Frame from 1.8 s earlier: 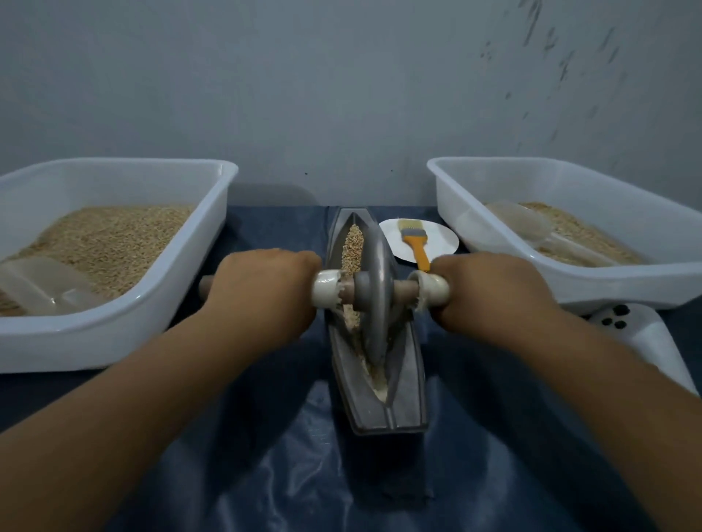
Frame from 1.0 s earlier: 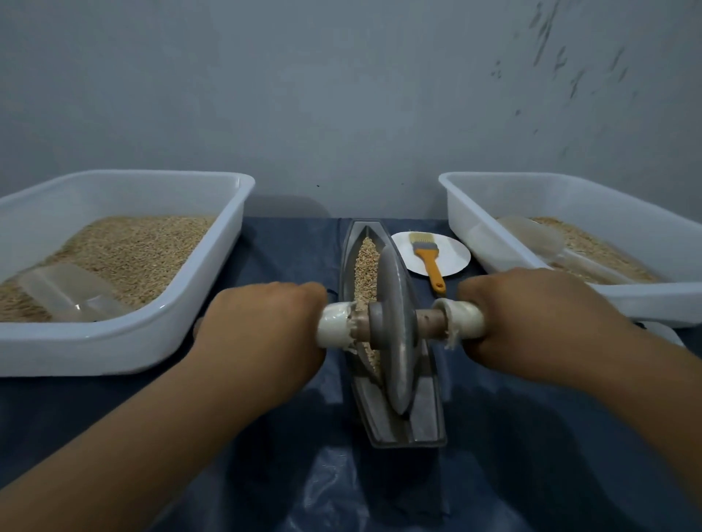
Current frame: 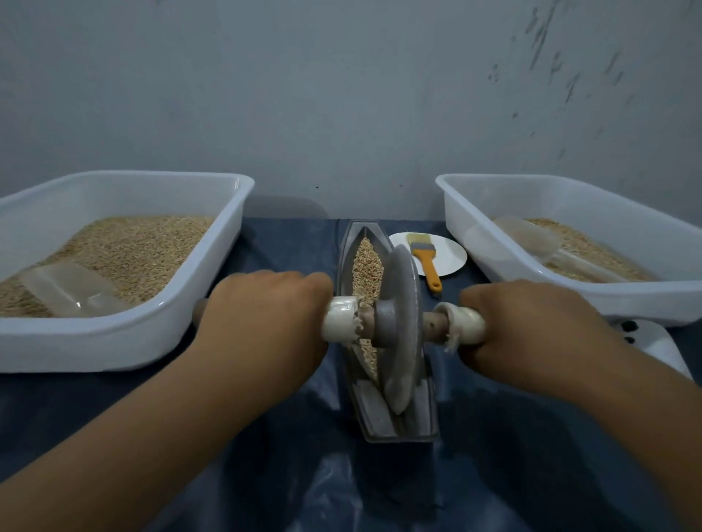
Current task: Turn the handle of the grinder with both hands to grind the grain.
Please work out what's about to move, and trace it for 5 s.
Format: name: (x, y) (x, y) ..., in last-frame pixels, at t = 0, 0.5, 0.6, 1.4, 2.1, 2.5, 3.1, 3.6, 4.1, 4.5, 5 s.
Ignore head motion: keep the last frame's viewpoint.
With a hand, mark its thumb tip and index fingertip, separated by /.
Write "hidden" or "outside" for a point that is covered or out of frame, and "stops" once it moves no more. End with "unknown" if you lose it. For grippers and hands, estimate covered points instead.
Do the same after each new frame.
metal grinding wheel with wooden axle handle: (400, 325) (377, 249) (378, 255) (372, 249) (389, 318) (376, 253) (389, 321) (380, 267) (390, 314) (382, 261) (394, 327)
left hand: (311, 334)/(311, 316) (319, 245)/(320, 238) (320, 253)/(320, 246) (318, 253)/(316, 245) (313, 315)/(307, 308) (317, 255)/(318, 247) (306, 321)/(299, 316) (317, 268)/(319, 259) (315, 311)/(312, 302) (321, 258)/(323, 248) (310, 325)/(304, 315)
right hand: (465, 344)/(479, 334) (429, 264)/(431, 256) (429, 273)/(429, 266) (430, 258)/(431, 251) (453, 334)/(460, 325) (418, 263)/(426, 253) (458, 337)/(464, 329) (427, 277)/(422, 268) (448, 333)/(454, 325) (422, 269)/(423, 259) (460, 348)/(472, 336)

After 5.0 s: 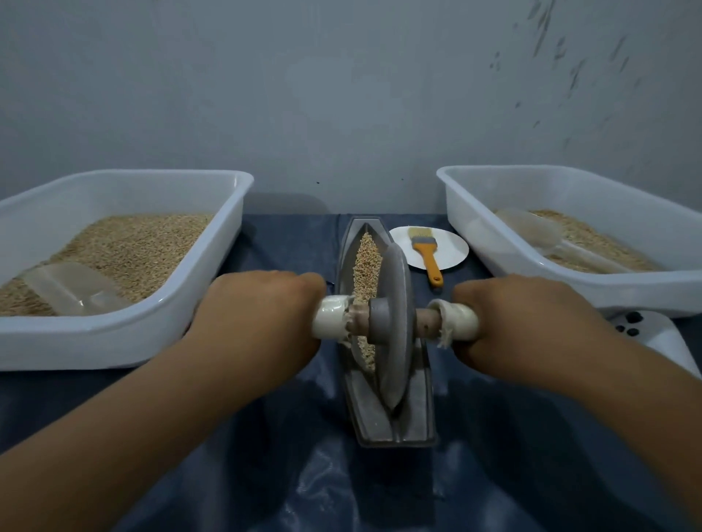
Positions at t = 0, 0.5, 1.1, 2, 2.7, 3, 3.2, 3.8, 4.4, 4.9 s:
metal grinding wheel with wooden axle handle: (394, 321) (375, 257) (381, 294) (386, 305) (388, 316) (387, 288) (377, 258) (388, 307) (377, 284) (376, 268)
left hand: (309, 320)/(303, 310) (318, 261)/(318, 252) (314, 296)/(308, 290) (314, 305)/(308, 297) (310, 329)/(304, 314) (322, 282)/(317, 277) (326, 264)/(321, 252) (310, 310)/(307, 299) (318, 286)/(312, 281) (325, 271)/(320, 263)
right hand: (461, 341)/(473, 329) (426, 265)/(420, 253) (441, 301)/(449, 293) (447, 314)/(457, 306) (446, 321)/(460, 311) (434, 300)/(443, 296) (426, 266)/(419, 256) (446, 318)/(457, 311) (434, 291)/(435, 282) (429, 279)/(429, 271)

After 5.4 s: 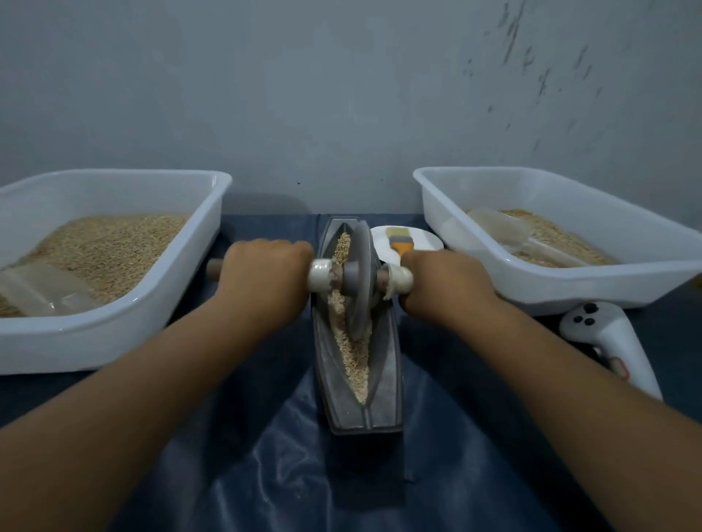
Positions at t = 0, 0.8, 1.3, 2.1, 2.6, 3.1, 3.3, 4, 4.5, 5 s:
metal grinding wheel with wooden axle handle: (360, 279) (349, 259) (361, 303) (375, 314) (354, 254) (361, 315) (353, 282) (364, 316) (354, 245) (373, 317)
left hand: (303, 274)/(300, 267) (302, 265)/(296, 259) (293, 306)/(286, 300) (284, 330)/(288, 308) (304, 261)/(301, 251) (287, 330)/(281, 316) (298, 286)/(290, 281) (292, 327)/(283, 317) (301, 249)/(303, 239) (283, 335)/(279, 318)
right hand: (408, 291)/(408, 280) (398, 265)/(405, 260) (413, 308)/(430, 302) (423, 332)/(438, 321) (396, 263)/(399, 256) (423, 320)/(440, 311) (401, 286)/(402, 276) (416, 322)/(430, 310) (396, 254)/(392, 249) (421, 327)/(435, 314)

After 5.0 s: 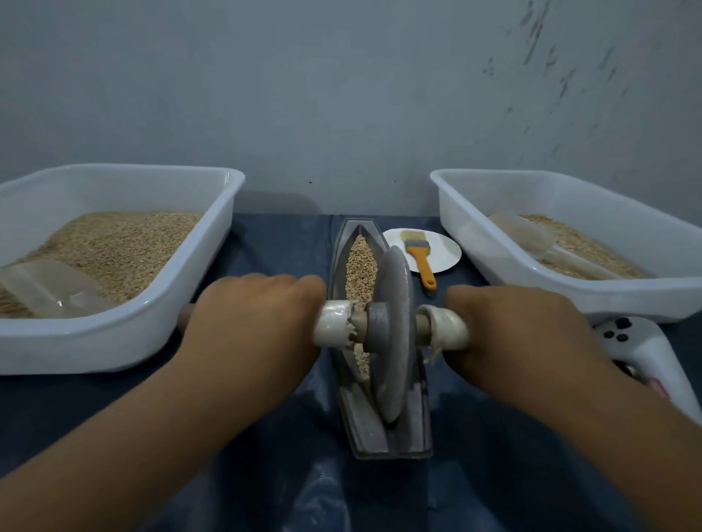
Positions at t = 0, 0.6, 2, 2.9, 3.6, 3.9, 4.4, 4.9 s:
metal grinding wheel with wooden axle handle: (393, 328) (361, 257) (388, 329) (379, 304) (361, 247) (370, 296) (368, 278) (378, 280)
left hand: (297, 343)/(295, 327) (312, 265)/(310, 256) (293, 341)/(291, 329) (306, 307)/(303, 297) (304, 256)/(304, 252) (301, 301)/(296, 298) (306, 286)/(302, 278) (312, 279)/(314, 273)
right hand: (443, 339)/(459, 327) (416, 265)/(419, 257) (459, 337)/(470, 329) (444, 315)/(447, 309) (416, 251)/(421, 246) (433, 301)/(432, 294) (425, 281)/(424, 276) (425, 293)/(422, 283)

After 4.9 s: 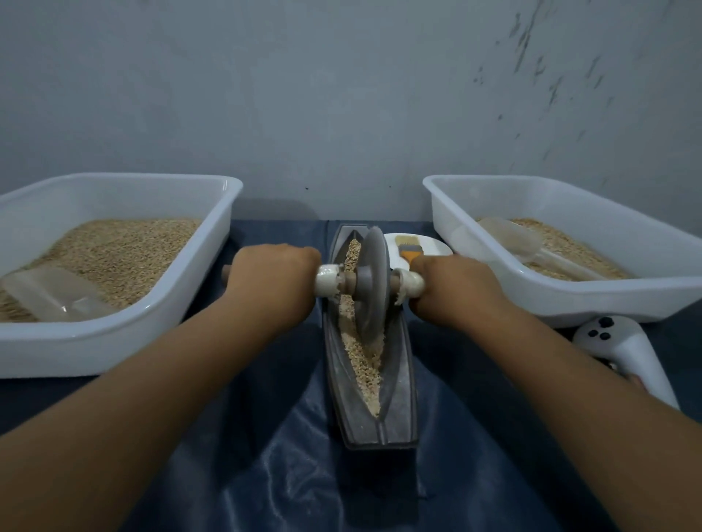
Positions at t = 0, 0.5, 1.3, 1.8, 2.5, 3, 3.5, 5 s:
metal grinding wheel with wooden axle handle: (372, 283) (372, 304) (376, 323) (359, 257) (378, 324) (360, 258) (377, 321) (360, 261)
left hand: (308, 283)/(309, 277) (303, 301)/(299, 296) (290, 332)/(289, 323) (304, 262)/(301, 254) (295, 332)/(294, 322) (306, 264)/(303, 257) (299, 326)/(297, 315) (306, 266)/(305, 260)
right hand: (417, 295)/(415, 286) (426, 314)/(430, 306) (438, 334)/(442, 321) (413, 264)/(414, 258) (440, 337)/(449, 327) (415, 268)/(415, 261) (437, 337)/(444, 327) (413, 266)/(415, 260)

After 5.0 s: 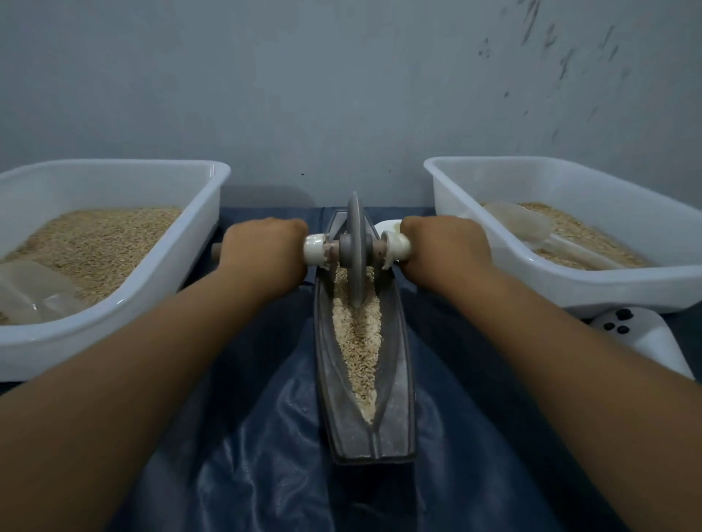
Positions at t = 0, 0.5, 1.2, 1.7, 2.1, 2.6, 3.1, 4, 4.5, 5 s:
metal grinding wheel with wooden axle handle: (355, 250) (369, 319) (361, 281) (360, 278) (362, 261) (369, 305) (364, 262) (353, 244) (377, 327) (356, 240)
left hand: (297, 257)/(296, 250) (285, 322)/(278, 313) (299, 288)/(296, 279) (297, 284)/(292, 278) (299, 267)/(297, 258) (291, 308)/(286, 302) (300, 268)/(299, 257) (292, 252)/(291, 244) (279, 334)/(271, 320) (293, 247)/(294, 237)
right hand: (414, 255)/(415, 249) (441, 327)/(452, 318) (424, 289)/(429, 285) (422, 279)/(422, 274) (417, 267)/(412, 258) (435, 314)/(442, 308) (421, 272)/(420, 266) (412, 249)/(413, 238) (454, 341)/(469, 332) (419, 251)/(420, 240)

